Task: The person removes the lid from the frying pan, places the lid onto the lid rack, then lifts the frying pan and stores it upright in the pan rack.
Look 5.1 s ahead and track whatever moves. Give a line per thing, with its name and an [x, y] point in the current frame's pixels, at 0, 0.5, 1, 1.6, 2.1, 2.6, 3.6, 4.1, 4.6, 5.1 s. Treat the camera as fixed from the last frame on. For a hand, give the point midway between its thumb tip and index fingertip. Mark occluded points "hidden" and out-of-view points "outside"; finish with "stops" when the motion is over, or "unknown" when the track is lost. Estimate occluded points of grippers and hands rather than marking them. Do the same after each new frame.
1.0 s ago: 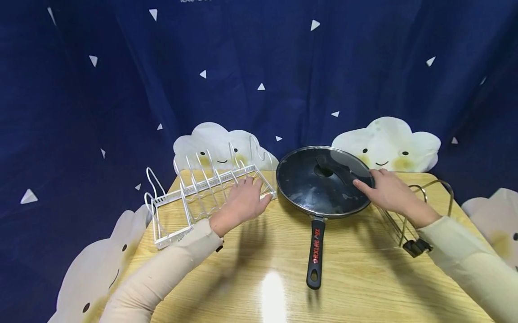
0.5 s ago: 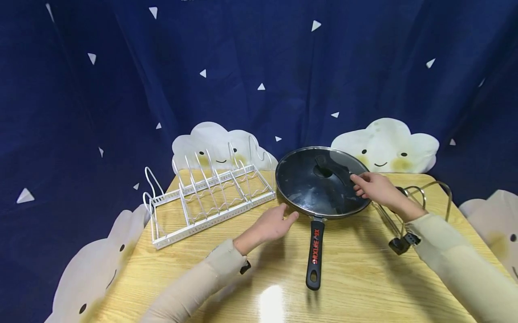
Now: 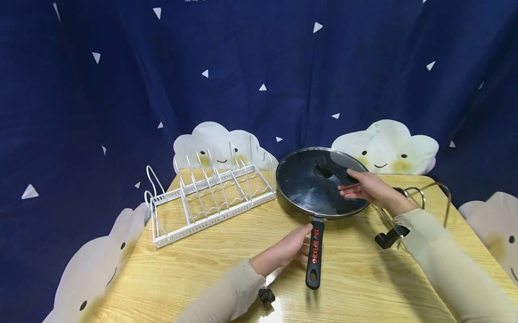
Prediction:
glass lid with black handle: [325, 180] [325, 180] [325, 181] [324, 181] [324, 181] [325, 179] [332, 162] [349, 154] [374, 152] [396, 153]
left hand: [315, 228] [323, 233] [324, 238] [316, 236] [314, 235] [314, 235] [314, 238] [306, 235] [309, 219] [330, 208]
right hand: [350, 171] [343, 169] [340, 166] [329, 170] [329, 170] [329, 168] [336, 157] [351, 155] [372, 158] [388, 165]

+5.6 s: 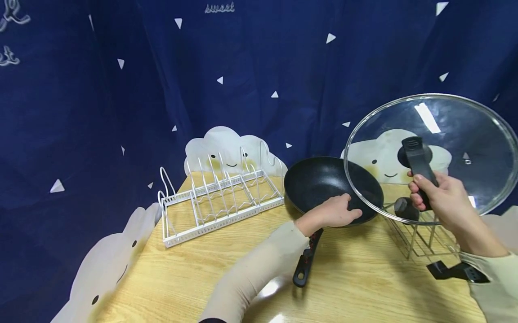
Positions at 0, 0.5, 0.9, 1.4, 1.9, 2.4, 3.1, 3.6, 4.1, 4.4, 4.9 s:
glass lid with black handle: [430, 158] [449, 156] [460, 153] [475, 150] [486, 151] [488, 158] [476, 170] [470, 184] [462, 193] stops
left hand: [357, 204] [368, 203] [381, 199] [400, 204] [416, 206] [413, 209] [405, 211] stops
right hand: [412, 176] [425, 175] [436, 175] [446, 176] [456, 178] [461, 186] [447, 200] [444, 214] [438, 219] [437, 221] [438, 223]

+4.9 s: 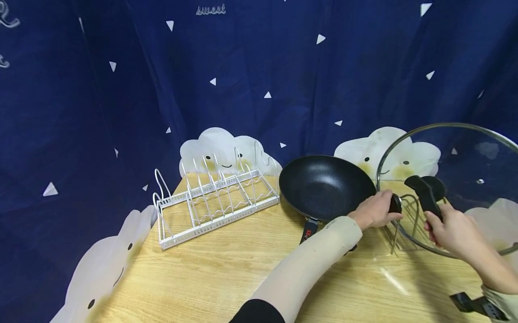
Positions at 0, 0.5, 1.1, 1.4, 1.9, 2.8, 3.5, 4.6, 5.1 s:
glass lid with black handle: [450, 190] [448, 195] [444, 196] stops
left hand: [400, 203] [400, 204] [398, 203] [398, 206] [398, 206] [397, 203] [398, 200] [349, 202] [315, 214]
right hand: [428, 217] [425, 218] [420, 218] [416, 214] [413, 211] [408, 206] [409, 205] [413, 195] [375, 214]

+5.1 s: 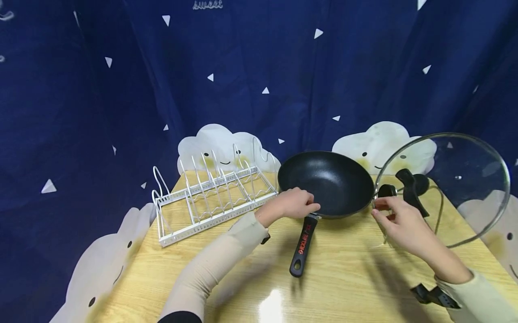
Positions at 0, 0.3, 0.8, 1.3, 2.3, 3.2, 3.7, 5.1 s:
black frying pan: [325, 185] [325, 185] [325, 185] [325, 185] [325, 184] [325, 184] [326, 184] [324, 157]
left hand: [314, 209] [306, 217] [303, 230] [306, 242] [315, 245] [322, 245] [327, 244] [331, 240]
right hand: [374, 207] [356, 217] [336, 228] [322, 225] [307, 220] [310, 218] [313, 218] [314, 203]

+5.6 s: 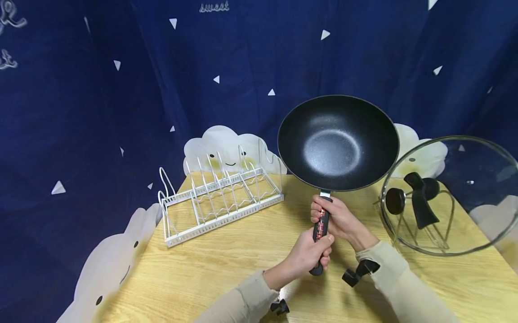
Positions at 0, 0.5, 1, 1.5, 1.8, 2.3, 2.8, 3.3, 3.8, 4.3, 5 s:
black frying pan: [338, 145] [339, 133] [327, 124] [322, 118] [319, 113] [301, 111] [278, 114] [269, 124] [259, 134] [255, 142] [255, 154]
left hand: [335, 240] [334, 238] [330, 235] [325, 236] [325, 234] [315, 237] [310, 231] [305, 230] [302, 229] stops
right hand: [319, 201] [316, 199] [307, 200] [302, 196] [301, 192] [292, 195] [282, 196] [277, 199] [272, 202] [269, 204] [268, 210]

